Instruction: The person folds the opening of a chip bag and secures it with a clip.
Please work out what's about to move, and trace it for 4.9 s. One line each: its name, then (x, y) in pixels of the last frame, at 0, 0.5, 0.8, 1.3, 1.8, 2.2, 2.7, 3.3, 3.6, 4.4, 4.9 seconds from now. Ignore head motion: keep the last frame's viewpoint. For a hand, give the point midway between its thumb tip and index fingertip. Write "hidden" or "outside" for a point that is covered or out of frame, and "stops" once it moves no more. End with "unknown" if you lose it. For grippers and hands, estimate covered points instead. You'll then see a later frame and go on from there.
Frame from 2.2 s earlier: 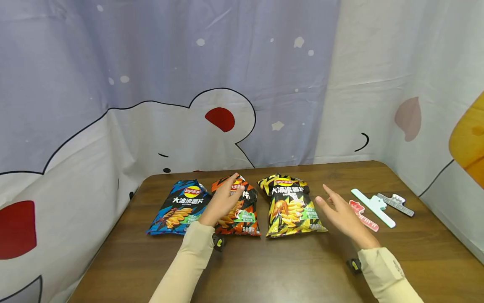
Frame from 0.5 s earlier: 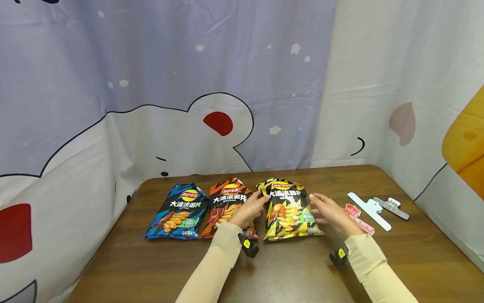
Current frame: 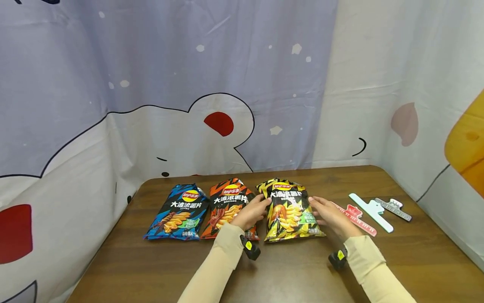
left hand: (266, 195) (268, 196) (269, 197) (272, 199) (273, 199) (272, 199) (271, 199) (272, 199) (270, 199) (267, 197) (261, 187)

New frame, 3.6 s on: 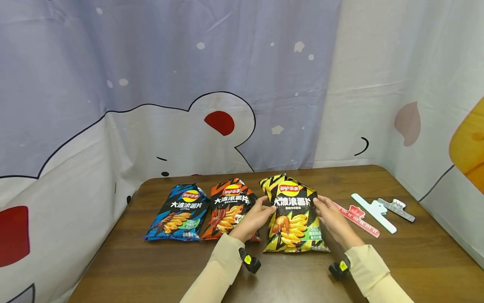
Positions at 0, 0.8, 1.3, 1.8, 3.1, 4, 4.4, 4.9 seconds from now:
yellow and black chip bag: (293, 215) (292, 221) (292, 221) (291, 223) (282, 233) (280, 235) stops
left hand: (272, 200) (269, 198) (263, 187) (263, 178) (279, 185) stops
right hand: (314, 197) (317, 195) (318, 196) (315, 198) (303, 201) stops

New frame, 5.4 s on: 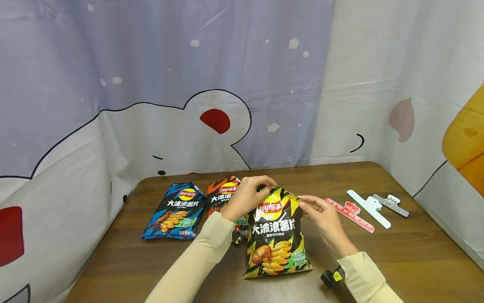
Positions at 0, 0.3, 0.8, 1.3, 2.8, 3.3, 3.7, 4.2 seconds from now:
left hand: (273, 186) (273, 187) (273, 189) (272, 191) (270, 194) (273, 194) stops

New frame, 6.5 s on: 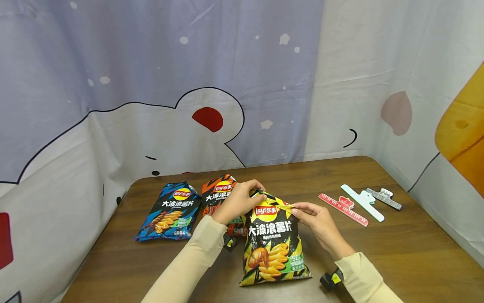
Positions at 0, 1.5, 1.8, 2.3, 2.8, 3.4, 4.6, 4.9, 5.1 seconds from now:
right hand: (290, 208) (290, 208) (291, 208) (297, 203) (306, 200) (317, 194) (332, 193) (335, 195) (337, 196)

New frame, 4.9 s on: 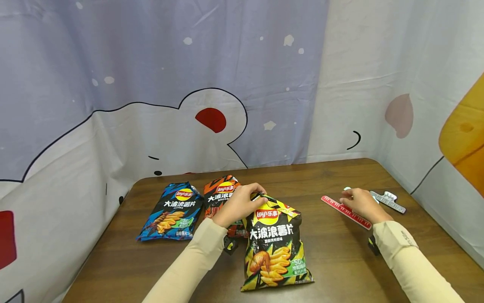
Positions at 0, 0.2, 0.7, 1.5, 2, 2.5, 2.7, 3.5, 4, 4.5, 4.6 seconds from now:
red and white bag clip: (346, 211) (346, 211) (347, 211) (346, 210) (345, 211) (345, 210) (345, 211) (344, 212) (337, 208) (328, 204) (327, 203)
right hand: (338, 197) (340, 198) (340, 201) (341, 203) (342, 203) (342, 203) (342, 203) (340, 203) (334, 196) (325, 193) (323, 193)

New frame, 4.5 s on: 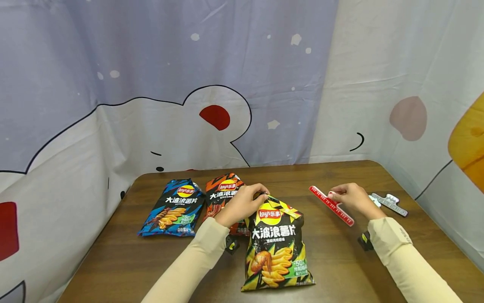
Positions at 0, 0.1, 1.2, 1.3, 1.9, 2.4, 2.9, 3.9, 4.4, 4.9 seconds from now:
red and white bag clip: (331, 205) (330, 205) (314, 200) (313, 200) (308, 201) (304, 203) (301, 205) (299, 207) stops
right hand: (327, 194) (326, 194) (310, 189) (309, 189) (304, 191) (300, 192) (297, 193) (295, 195) stops

